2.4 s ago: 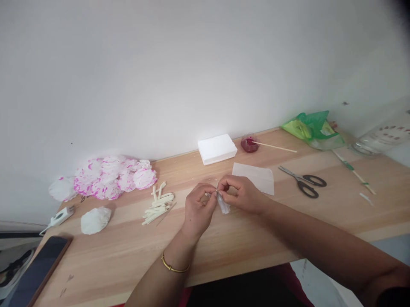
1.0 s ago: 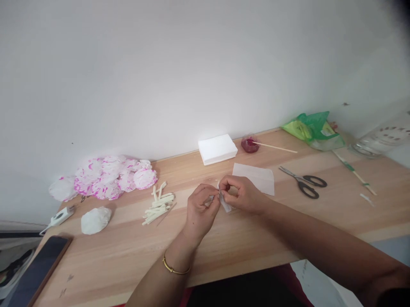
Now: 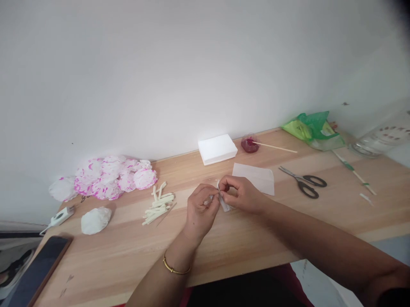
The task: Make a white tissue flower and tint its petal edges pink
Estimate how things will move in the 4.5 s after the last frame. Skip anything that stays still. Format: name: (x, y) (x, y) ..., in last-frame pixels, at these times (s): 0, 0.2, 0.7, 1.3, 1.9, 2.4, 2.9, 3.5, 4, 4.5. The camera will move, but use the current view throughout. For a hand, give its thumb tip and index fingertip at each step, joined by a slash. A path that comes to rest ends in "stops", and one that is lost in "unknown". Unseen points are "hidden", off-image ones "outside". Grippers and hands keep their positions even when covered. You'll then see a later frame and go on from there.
white tissue flower: (221, 199) (221, 199) (220, 195) (217, 192) (218, 192) (216, 192) (215, 185) (211, 189) (212, 190) (216, 189)
left hand: (219, 196)/(222, 195) (219, 195)/(222, 195) (218, 191)/(218, 192) (210, 188)/(208, 193) (209, 195)/(212, 197) (216, 190)/(215, 194) (211, 194)/(214, 197) (206, 184)/(204, 192) (207, 184)/(208, 187) (214, 188)/(211, 186)
right hand: (223, 195)/(224, 194) (224, 195)/(225, 195) (222, 193)/(223, 194) (225, 191)/(226, 191) (219, 186)/(225, 186) (220, 189)/(225, 191) (218, 187)/(223, 186) (220, 186)/(220, 187) (219, 189)/(220, 189) (221, 184)/(222, 187)

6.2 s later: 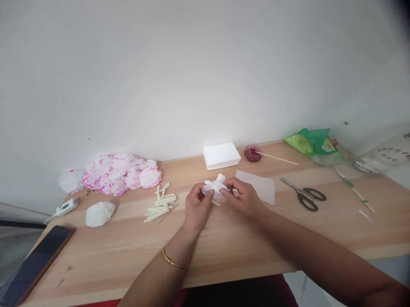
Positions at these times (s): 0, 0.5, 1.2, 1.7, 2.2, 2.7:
white tissue flower: (215, 187) (212, 185) (206, 185) (205, 185) (204, 184) (208, 182)
loose white tissue sheet: (258, 187) (258, 187) (254, 187) (255, 188) (247, 212) (234, 224)
left hand: (214, 190)/(212, 190) (212, 188)/(210, 185) (206, 184)/(205, 179) (204, 184)/(202, 179) (203, 183)/(200, 177) (205, 185)/(202, 182)
right hand: (222, 190)/(224, 192) (225, 191)/(225, 193) (256, 181)/(257, 180) (260, 185)/(264, 189) (251, 201)/(248, 210) (226, 211)/(224, 218)

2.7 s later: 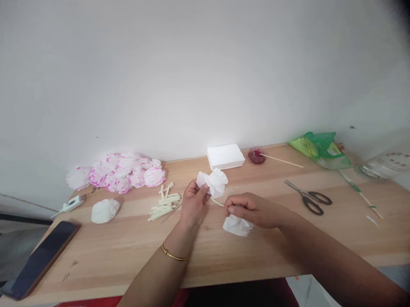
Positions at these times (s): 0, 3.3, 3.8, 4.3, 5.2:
loose white tissue sheet: (238, 224) hidden (206, 235) (216, 229) (281, 205)

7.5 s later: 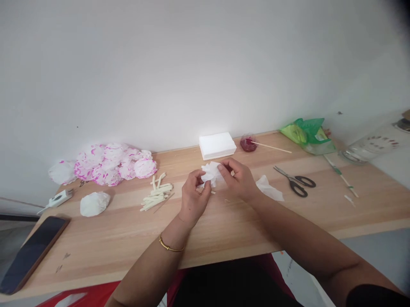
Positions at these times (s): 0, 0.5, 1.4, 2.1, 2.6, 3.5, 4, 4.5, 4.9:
white tissue flower: (212, 174) (212, 172) (210, 167) (212, 172) (210, 177) (213, 185) (213, 186) (212, 187) (210, 180)
left hand: (208, 183)/(206, 173) (209, 184)/(206, 173) (210, 179)/(206, 177) (210, 182)/(212, 179) (211, 182)/(214, 183) (211, 185)/(214, 187) (208, 182)/(209, 184) stops
right hand: (220, 167)/(218, 171) (222, 164)/(221, 169) (214, 179)/(214, 179) (219, 179)/(221, 180) (219, 183)/(220, 184) (219, 186)/(220, 187) (219, 183)/(220, 183) (220, 182)/(219, 183) (214, 178)/(218, 180)

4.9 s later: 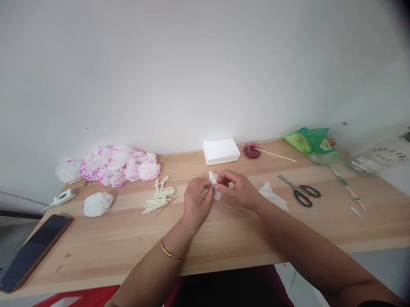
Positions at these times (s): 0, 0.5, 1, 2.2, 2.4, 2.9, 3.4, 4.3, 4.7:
white tissue flower: (214, 185) (216, 182) (216, 184) (209, 176) (210, 177) (212, 176) (211, 183) stops
left hand: (213, 185)/(213, 188) (210, 186)/(211, 187) (213, 184)/(213, 181) (210, 180)/(203, 178) (208, 179)/(203, 177) (210, 184)/(204, 175) (215, 184)/(205, 171) (210, 186)/(214, 186) (209, 187)/(210, 190)
right hand: (218, 184)/(222, 186) (218, 180)/(221, 181) (219, 180)/(219, 181) (219, 180)/(225, 186) (221, 179)/(227, 186) (226, 178)/(228, 181) (220, 186)/(219, 189) (224, 184)/(224, 187) (222, 187)/(223, 191)

